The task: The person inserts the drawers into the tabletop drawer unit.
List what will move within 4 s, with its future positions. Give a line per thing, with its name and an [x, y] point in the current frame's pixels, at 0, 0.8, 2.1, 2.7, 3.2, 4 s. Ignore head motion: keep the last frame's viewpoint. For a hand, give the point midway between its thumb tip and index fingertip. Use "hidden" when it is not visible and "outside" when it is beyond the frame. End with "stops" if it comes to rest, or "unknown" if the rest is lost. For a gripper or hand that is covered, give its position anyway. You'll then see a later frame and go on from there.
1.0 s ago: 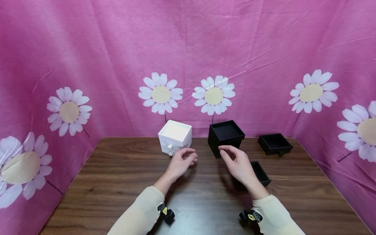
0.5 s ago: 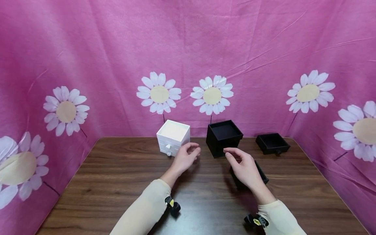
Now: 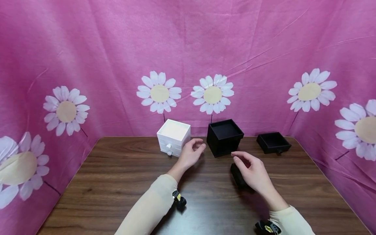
small black drawer with knob: [242, 176] [242, 176] [242, 176] [242, 176] [250, 174] [250, 173]
left hand: [208, 144] [212, 136] [219, 129] stops
right hand: [238, 156] [259, 167] [269, 190] [264, 190] [260, 190] [260, 191]

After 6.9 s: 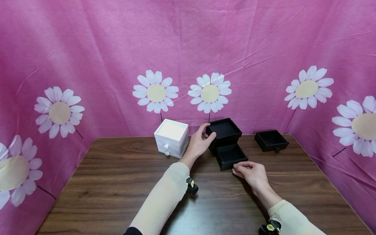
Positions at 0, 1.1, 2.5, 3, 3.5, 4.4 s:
small black drawer with knob: [231, 155] [229, 155] [226, 151] [226, 150] stops
right hand: [240, 167] [239, 166] [234, 160] [233, 158] [232, 155] [230, 153]

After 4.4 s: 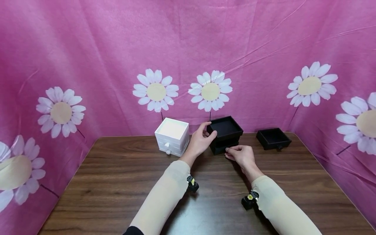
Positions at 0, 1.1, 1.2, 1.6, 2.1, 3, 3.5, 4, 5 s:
right hand: [231, 151] [249, 151] [251, 151] [261, 150] [270, 150] [284, 152] [289, 151] [288, 151] [285, 149]

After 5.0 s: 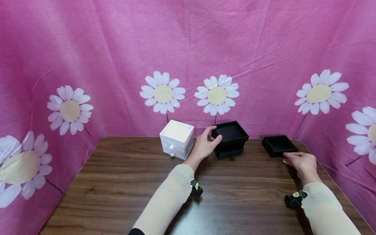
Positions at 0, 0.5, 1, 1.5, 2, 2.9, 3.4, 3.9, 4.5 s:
small black drawer with knob: [280, 146] [281, 147] [283, 149] [283, 152] [283, 154] [281, 157] [277, 158] [274, 158] [270, 159]
right hand: [292, 156] [293, 155] [295, 158] [294, 162] [294, 164] [291, 168] [289, 169] [286, 170] [281, 171]

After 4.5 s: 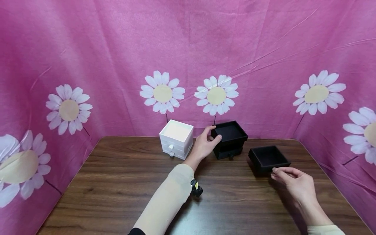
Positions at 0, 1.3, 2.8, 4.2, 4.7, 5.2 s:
small black drawer with knob: [269, 159] [253, 157] [239, 155] stops
right hand: [280, 171] [262, 169] [247, 165] stops

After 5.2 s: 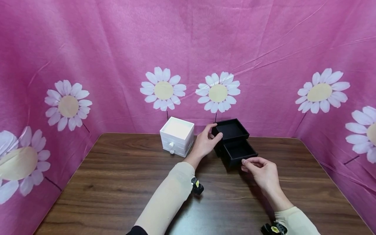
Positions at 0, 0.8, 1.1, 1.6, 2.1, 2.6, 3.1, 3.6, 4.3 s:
small black drawer with knob: [240, 151] [239, 150] [238, 150] [235, 147] [234, 145] [234, 144] [233, 143] stops
right hand: [248, 163] [248, 161] [247, 160] [243, 155] [241, 152] [241, 150] [240, 149] stops

